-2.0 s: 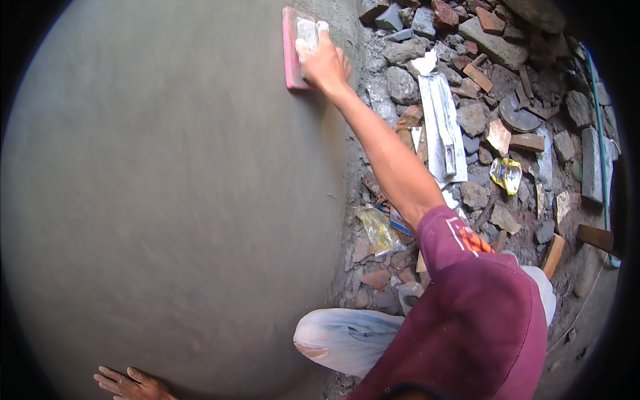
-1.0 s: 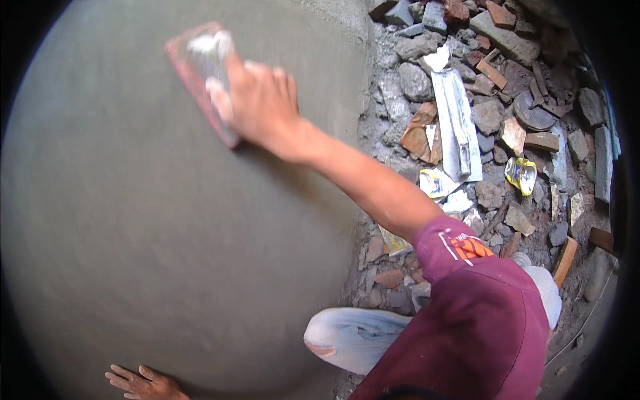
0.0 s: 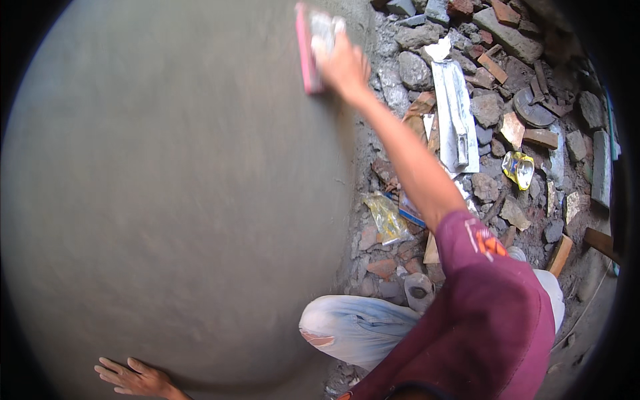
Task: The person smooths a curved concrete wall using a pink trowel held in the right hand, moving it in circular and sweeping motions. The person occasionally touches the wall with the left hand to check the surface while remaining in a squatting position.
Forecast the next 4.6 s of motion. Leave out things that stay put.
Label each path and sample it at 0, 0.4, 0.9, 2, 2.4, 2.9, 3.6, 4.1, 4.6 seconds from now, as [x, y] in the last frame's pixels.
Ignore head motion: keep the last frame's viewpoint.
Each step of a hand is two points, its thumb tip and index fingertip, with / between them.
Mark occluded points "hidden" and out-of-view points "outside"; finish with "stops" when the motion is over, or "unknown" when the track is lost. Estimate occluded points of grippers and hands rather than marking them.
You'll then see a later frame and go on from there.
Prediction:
pink trowel: [316, 49] [329, 59] [315, 43] [293, 122] [211, 141] [210, 75] outside [171, 7] [110, 56]
right hand: [314, 47]/[337, 33] [326, 56]/[347, 46] [314, 37]/[335, 25] [293, 107]/[316, 72] [226, 133]/[239, 82] [212, 70]/[228, 20] [148, 7]/outside [160, 17]/outside [98, 47]/outside

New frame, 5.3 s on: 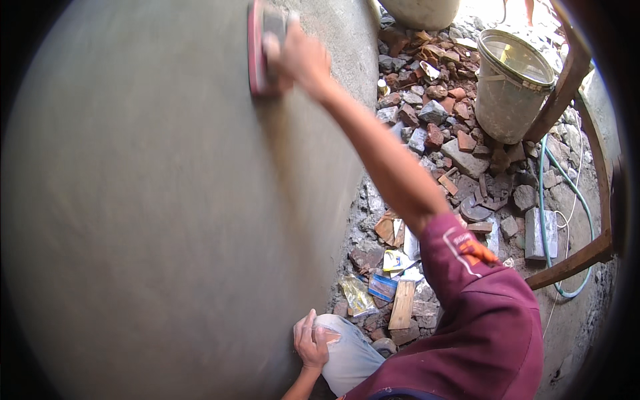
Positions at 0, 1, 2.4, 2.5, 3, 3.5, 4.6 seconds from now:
pink trowel: [268, 48] [185, 26] [417, 247] [417, 245] [375, 256] [313, 215] [319, 308]
left hand: [320, 330]/[311, 314] [325, 311]/[317, 298] [318, 256]/[324, 233] [317, 262]/[322, 239] [329, 280]/[328, 259] outside/[277, 382] [277, 398]/[274, 380]
right hand: [266, 51]/[290, 32] [190, 23]/outside [429, 244]/[416, 242] [430, 243]/[415, 240] [379, 256]/[375, 255] [319, 208]/[341, 194] [322, 301]/[339, 285]

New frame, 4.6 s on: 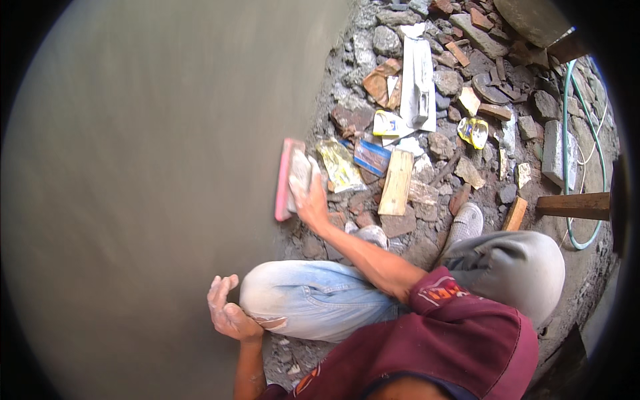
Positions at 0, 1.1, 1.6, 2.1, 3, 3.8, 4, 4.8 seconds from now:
pink trowel: [291, 179] [306, 60] [313, 76] [284, 190] [307, 164] [303, 61] [280, 137] [272, 232]
left hand: [226, 309]/[226, 281] [236, 331]/[221, 301] [272, 330]/[226, 307] [229, 319]/[228, 290] [232, 334]/[228, 306] [239, 331]/[224, 301] [231, 335]/[217, 309] [232, 325]/[225, 297]
right hand: [295, 169]/[318, 149] [300, 69]/[326, 46] [320, 77]/[341, 60] [285, 198]/[302, 167] [306, 171]/[321, 143] [310, 64]/[329, 39] [278, 148]/[300, 113] [275, 234]/[279, 200]

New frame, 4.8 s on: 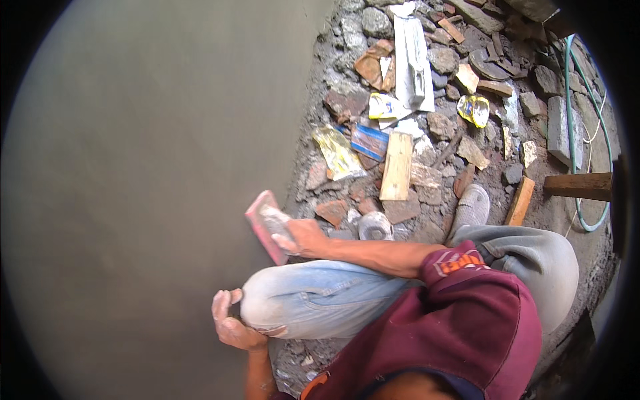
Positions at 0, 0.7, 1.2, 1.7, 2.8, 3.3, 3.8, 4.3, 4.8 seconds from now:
pink trowel: [270, 227] [279, 205] [284, 77] [292, 102] [290, 168] [342, 50] [340, 86] [336, 150] [312, 129]
left hand: [232, 323]/[225, 295] [226, 339]/[228, 312] [230, 348]/[228, 323] [238, 349]/[233, 322] [250, 335]/[227, 309] [272, 303]/[223, 277] [252, 266]/[232, 233] [350, 123]/[330, 51] [257, 114]/[269, 89]
right hand: [274, 228]/[275, 194] [282, 212]/[293, 180] [283, 86]/[300, 53] [293, 107]/[308, 76] [292, 168]/[308, 139] [350, 49]/[359, 36] [359, 81]/[336, 73] [330, 101]/[290, 86] [323, 140]/[291, 108]

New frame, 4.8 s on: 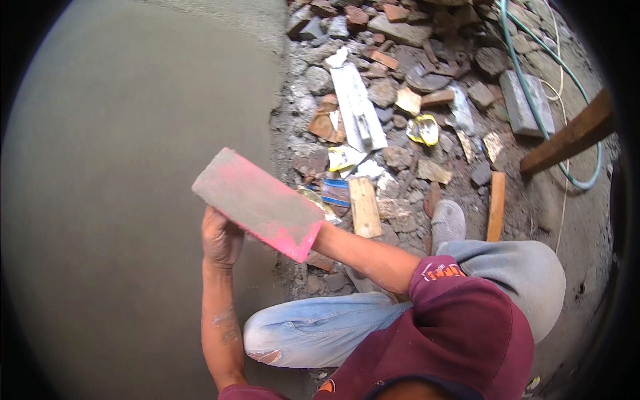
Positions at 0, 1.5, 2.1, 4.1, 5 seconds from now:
pink trowel: [259, 204] [294, 181] [291, 191] [189, 41] [191, 35]
left hand: [219, 202]/[227, 179] [285, 166]/[284, 152] [278, 173]/[281, 158] [251, 325]/[236, 310] [252, 325]/[235, 310]
right hand: [267, 210]/[242, 192] [307, 103]/[305, 94] [268, 120]/[267, 99] [177, 49]/[188, 31] [185, 33]/[195, 21]

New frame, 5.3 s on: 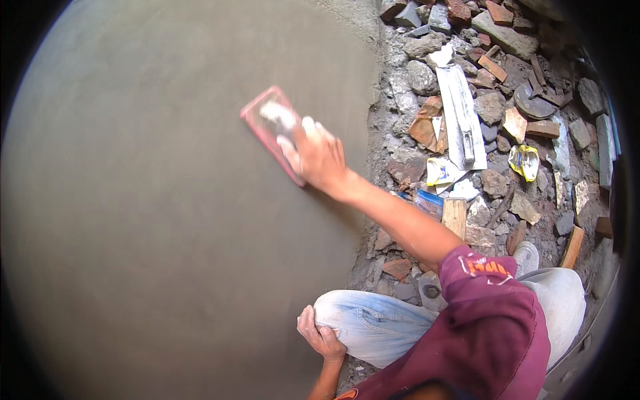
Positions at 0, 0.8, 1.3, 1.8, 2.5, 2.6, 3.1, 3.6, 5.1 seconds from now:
pink trowel: [279, 135] [331, 60] [337, 71] [357, 62] [349, 151] [353, 123] [345, 200] [303, 113] [345, 111]
left hand: [324, 328]/[311, 308] [304, 335]/[281, 323] [118, 329]/[89, 318] unknown
right hand: [282, 128]/[287, 97] [337, 59]/[349, 42] [346, 69]/[356, 54] [356, 65]/[371, 49] [352, 137]/[365, 113] [355, 110]/[370, 91] [345, 193]/[355, 174] [305, 108]/[311, 83] [343, 103]/[355, 85]

